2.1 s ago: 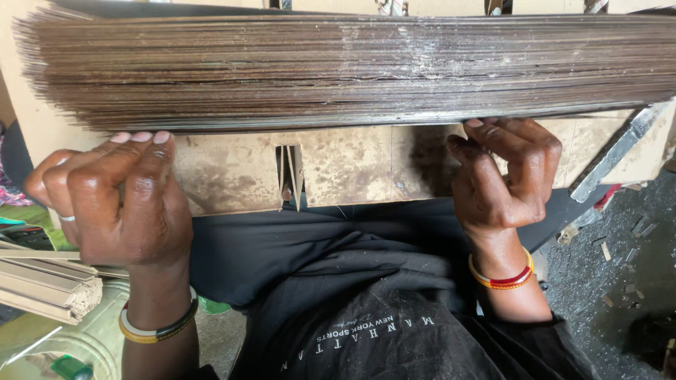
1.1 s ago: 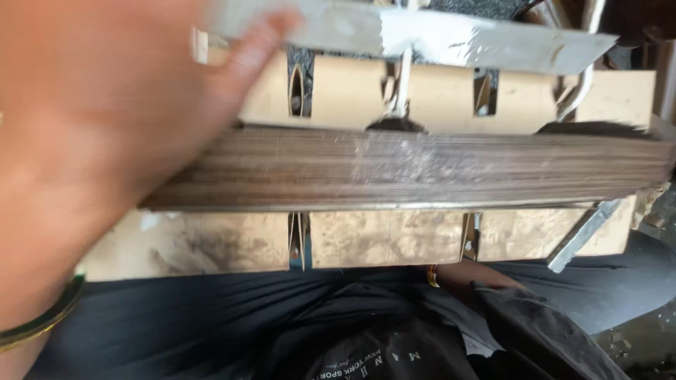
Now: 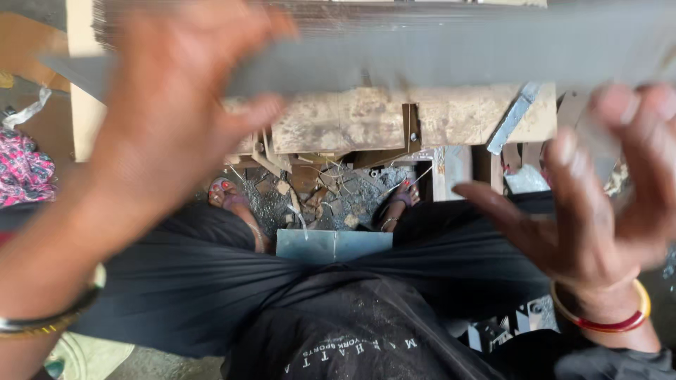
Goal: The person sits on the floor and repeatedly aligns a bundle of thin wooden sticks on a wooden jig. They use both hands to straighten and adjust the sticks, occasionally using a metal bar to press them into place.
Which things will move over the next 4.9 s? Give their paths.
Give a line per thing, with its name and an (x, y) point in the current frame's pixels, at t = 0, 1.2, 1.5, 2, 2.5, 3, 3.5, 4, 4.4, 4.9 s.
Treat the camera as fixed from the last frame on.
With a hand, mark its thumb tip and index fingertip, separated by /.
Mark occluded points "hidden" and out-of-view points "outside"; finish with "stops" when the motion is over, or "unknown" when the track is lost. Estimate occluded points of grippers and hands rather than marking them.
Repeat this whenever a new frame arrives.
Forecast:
stack of gray notched metal strips: (396, 51) (344, 142) (347, 143) (346, 141) (349, 141) (345, 138) (352, 144) (338, 142) stops
thin gray metal strip: hidden hidden hidden hidden hidden hidden hidden hidden (343, 137) (349, 118)
left hand: (274, 110)/(273, 43) (348, 171)/(337, 135) (350, 171)/(340, 134) (353, 169)/(339, 135) (353, 169)/(338, 134) (346, 163)/(332, 125) (344, 164)/(337, 130) (302, 165)/(320, 145) (306, 161)/(309, 134) (271, 136)/(302, 116)
right hand: (469, 204)/(505, 160) (368, 169)/(367, 133) (370, 162)/(370, 132) (370, 165)/(369, 130) (373, 164)/(373, 131) (362, 165)/(366, 127) (366, 166)/(378, 139) (370, 166)/(349, 136) (509, 129)/(491, 111) (521, 110)/(522, 109)

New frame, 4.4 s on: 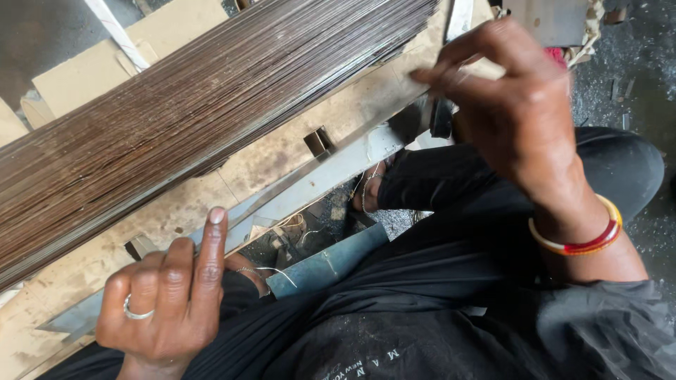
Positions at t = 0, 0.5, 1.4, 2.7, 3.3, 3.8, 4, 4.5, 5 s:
thin gray metal strip: (251, 204) (242, 185) (247, 170) (237, 161) (194, 175) (195, 182) (199, 182) (189, 181) (211, 163)
metal blade tool with tape-wrapped handle: (456, 37) (456, 37) (456, 37) (456, 37) (445, 55) (494, 149) (339, 173) (255, 206) hidden
left hand: (232, 242)/(215, 212) (168, 250)/(190, 204) (164, 225)/(196, 189) (194, 192)/(191, 184) (160, 174)/(183, 185) (177, 168)/(186, 181) (183, 177)/(189, 185) (183, 178)/(184, 190) (183, 171)/(183, 182)
right hand: (448, 85)/(414, 76) (453, 49)/(453, 52) (453, 33)/(447, 39) (451, 48)/(435, 45) (486, 55)/(456, 54) (572, 166)/(636, 169) (407, 133)/(450, 107) (337, 148)/(346, 126) outside

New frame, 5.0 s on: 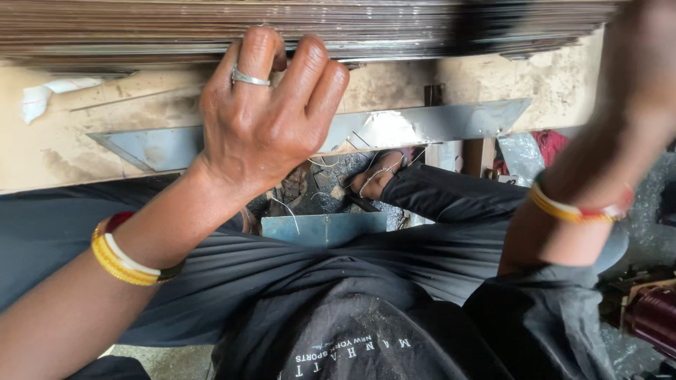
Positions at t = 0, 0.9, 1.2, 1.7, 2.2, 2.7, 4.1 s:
thin gray metal strip: (343, 72) (334, 65) (340, 69) (340, 57) (345, 54) hidden hidden
left hand: (310, 66)/(310, 75) (239, 82)/(250, 84) (223, 73)/(240, 67) (222, 80)/(234, 75) (219, 89)/(231, 71) (353, 304)/(379, 288) (337, 144)/(314, 102)
right hand: outside (491, 60)/(488, 70) (484, 69)/(488, 73) (495, 68)/(484, 73) (497, 54)/(490, 59) (375, 143)/(381, 102) (363, 133)/(372, 98)

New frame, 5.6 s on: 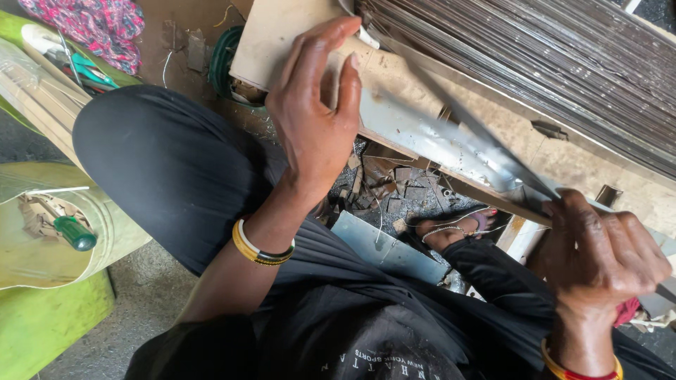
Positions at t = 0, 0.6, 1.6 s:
thin gray metal strip: (518, 169) (530, 118) (529, 106)
thin gray metal strip: (505, 177) (553, 178) (553, 178)
left hand: (351, 60)/(350, 25) (378, 80)/(400, 45) (405, 99)/(428, 49)
right hand: (556, 207)/(571, 199) (597, 214)/(630, 186) (621, 182)/(643, 158)

